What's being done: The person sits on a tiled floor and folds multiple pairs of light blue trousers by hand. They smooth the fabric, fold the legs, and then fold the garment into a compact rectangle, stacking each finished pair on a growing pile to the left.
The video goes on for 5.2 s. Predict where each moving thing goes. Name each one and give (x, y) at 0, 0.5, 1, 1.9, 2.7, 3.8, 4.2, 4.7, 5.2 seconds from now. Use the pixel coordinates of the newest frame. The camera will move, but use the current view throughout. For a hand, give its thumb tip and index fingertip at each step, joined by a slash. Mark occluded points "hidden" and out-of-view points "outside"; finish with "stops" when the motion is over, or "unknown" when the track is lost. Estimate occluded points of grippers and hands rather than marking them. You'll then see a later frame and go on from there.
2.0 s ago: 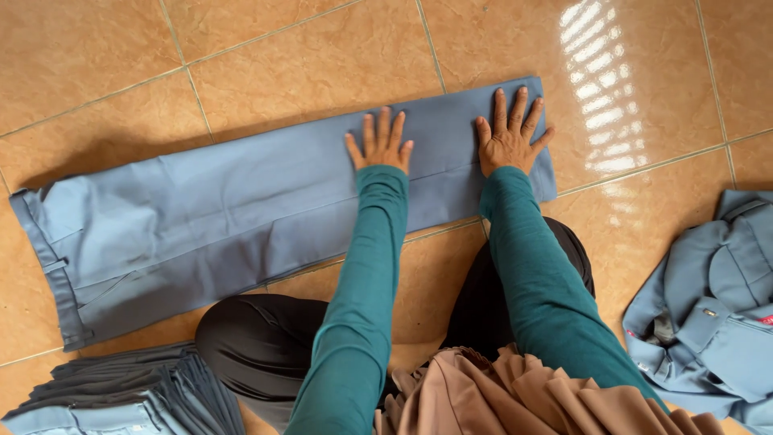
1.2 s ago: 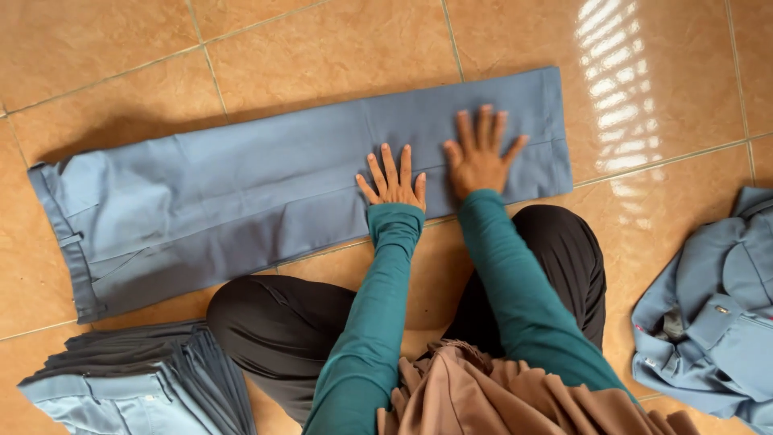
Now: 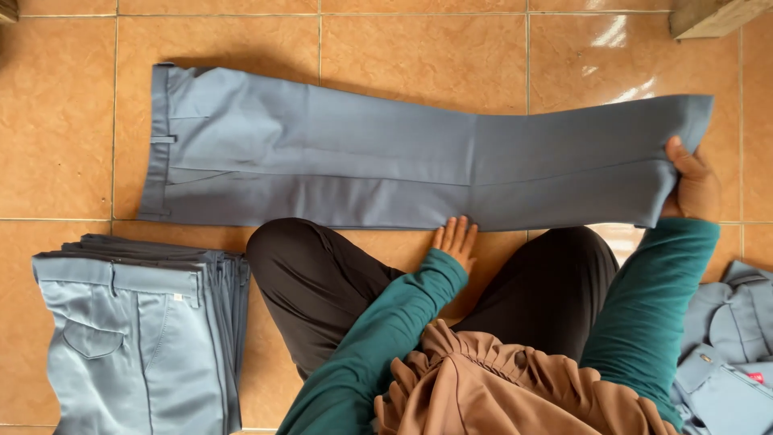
light blue trousers: (417, 163) (339, 161) (333, 160) (337, 166) (337, 166) (341, 164) (412, 180) (399, 153) (451, 163)
left hand: (477, 258)/(474, 224) (384, 175)/(393, 172) (365, 194)/(343, 174) (392, 183)/(380, 160) (392, 184)/(382, 161) (410, 202)/(384, 178) (475, 251)/(454, 213) (463, 235)/(444, 224) (408, 203)/(409, 192)
right hand: (671, 140)/(673, 120) (428, 149)/(446, 120) (487, 179)/(486, 170) (415, 167)/(426, 141) (446, 186)/(461, 161) (517, 194)/(528, 174) (602, 182)/(621, 155) (414, 198)/(428, 168) (502, 213)/(496, 183)

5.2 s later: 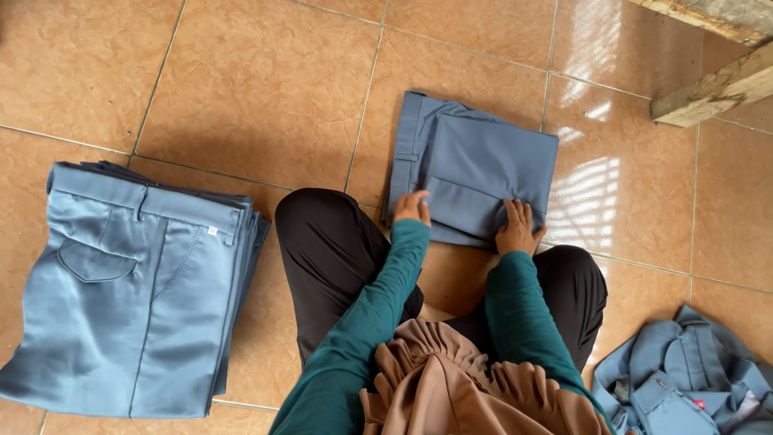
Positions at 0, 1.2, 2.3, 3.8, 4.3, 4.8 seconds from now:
light blue trousers: (473, 172) (459, 176) (426, 129) (473, 166) stops
left hand: (425, 202)/(428, 191) (404, 208)/(379, 195) (502, 131)/(471, 104) (405, 180)/(392, 175) (405, 191)/(395, 196) (388, 204)/(384, 177)
right hand: (506, 228)/(506, 200) (445, 215)/(451, 192) (447, 229)/(450, 213) (523, 141)/(532, 129) (459, 87)/(465, 86) (484, 63)/(488, 58)

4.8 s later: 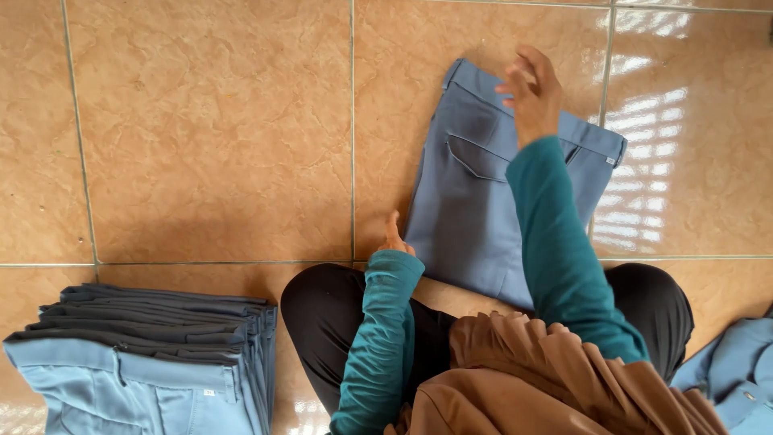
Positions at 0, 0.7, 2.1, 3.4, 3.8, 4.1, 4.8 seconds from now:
light blue trousers: (498, 187) (503, 180) (498, 192) (513, 195) (510, 196) (507, 208) (145, 397)
left hand: (403, 250)/(391, 213) (470, 200)/(460, 167) (392, 244)/(372, 238) (455, 190)/(405, 188) (455, 198)/(416, 197) (453, 197)/(405, 195) outside
right hand: (513, 69)/(516, 49) (539, 203)/(570, 182) (549, 283)/(565, 256) (557, 241)/(588, 230) (545, 228)/(555, 230) (547, 224)/(560, 225) outside/(206, 425)

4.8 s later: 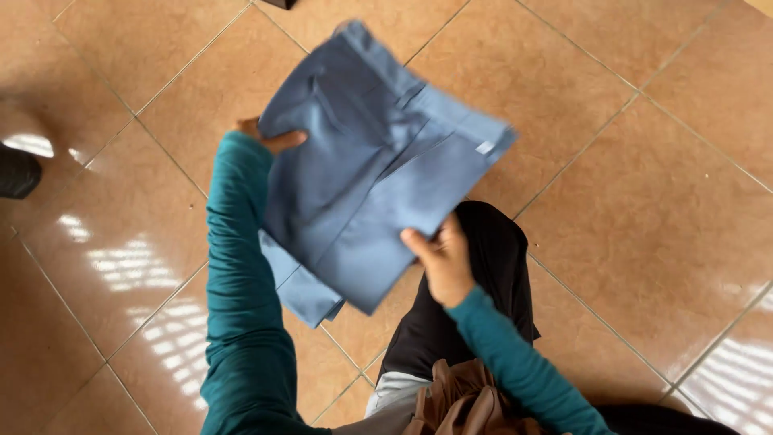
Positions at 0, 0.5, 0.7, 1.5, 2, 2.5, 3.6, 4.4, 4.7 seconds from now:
light blue trousers: (374, 169) (339, 207) (340, 209) (312, 212) (312, 212) (312, 212) hidden hidden hidden
left hand: (304, 141)/(276, 124) (277, 186)/(245, 179) (281, 194)/(252, 177) (398, 189)/(384, 161) (454, 176)/(444, 147) (499, 188)/(492, 163) (727, 352)/(720, 327) outside outside
right hand: (405, 226)/(421, 199) (347, 276)/(360, 256) (347, 284)/(356, 264) (408, 191)/(412, 168) (464, 178)/(472, 158) (513, 191)/(522, 177) (758, 370)/(757, 366) outside outside

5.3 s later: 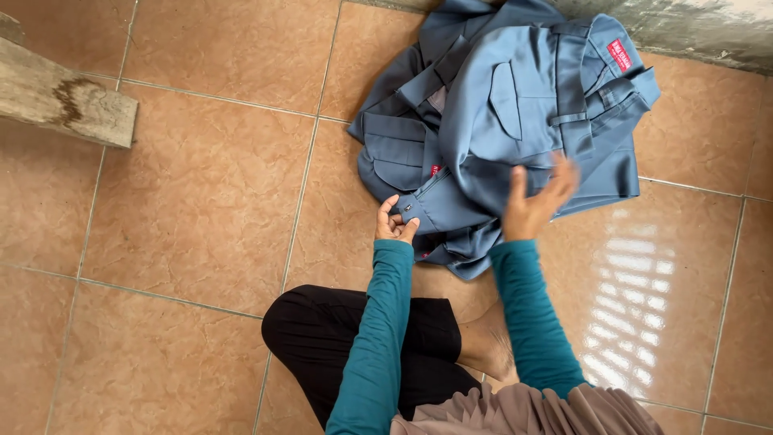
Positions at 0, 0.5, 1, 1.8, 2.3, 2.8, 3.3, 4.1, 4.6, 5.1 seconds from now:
light blue trousers: (543, 121) (529, 126) (468, 174) (446, 189) (429, 191) (433, 182) (329, 201) (231, 308) (218, 373) (206, 412)
left hand: (417, 219)/(394, 197) (388, 212)/(379, 199) (330, 230)/(327, 220) (237, 262)/(247, 260) (267, 249)/(262, 259) (295, 242)/(276, 250) (206, 327)/(207, 345) (229, 390)/(201, 396) outside (235, 368)/(203, 379)
right hand: (515, 172)/(553, 156) (465, 178)/(496, 128) (384, 231)/(375, 226) (378, 191)/(368, 146) (294, 260)/(279, 233) (335, 233)/(336, 207) (242, 283)/(230, 263) (225, 359)/(227, 343) (230, 335)/(222, 347) (258, 265)/(243, 272)

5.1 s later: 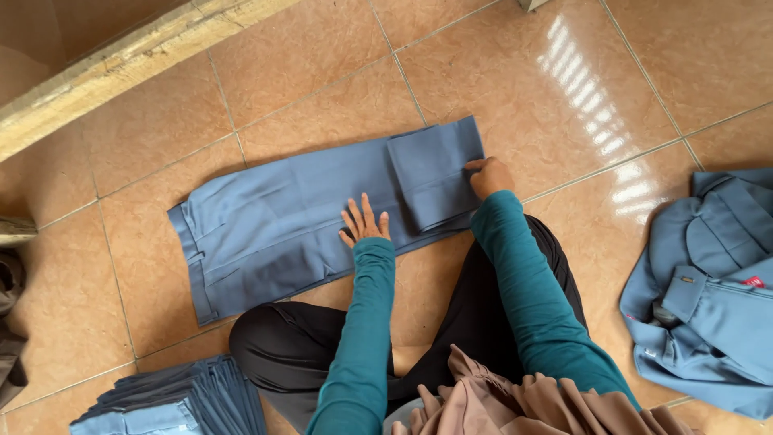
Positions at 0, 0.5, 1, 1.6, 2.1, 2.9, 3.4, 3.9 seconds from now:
light blue trousers: (332, 215) (312, 214) (315, 212) (302, 223) (292, 228) (296, 226) (308, 219) (303, 219)
left hand: (385, 215)/(364, 197) (281, 250)/(269, 233) (378, 243)/(375, 235) (372, 246)/(370, 244) (367, 254)/(365, 252) (379, 257)/(372, 246) (387, 246)/(379, 233) (422, 186)/(408, 164)
right hand: (481, 176)/(465, 167) (513, 168)/(489, 159) (511, 167)/(512, 153) (513, 172)/(518, 156) (522, 171)/(526, 154) (495, 173)/(519, 158) (515, 172)/(525, 164) (463, 166)/(459, 133)

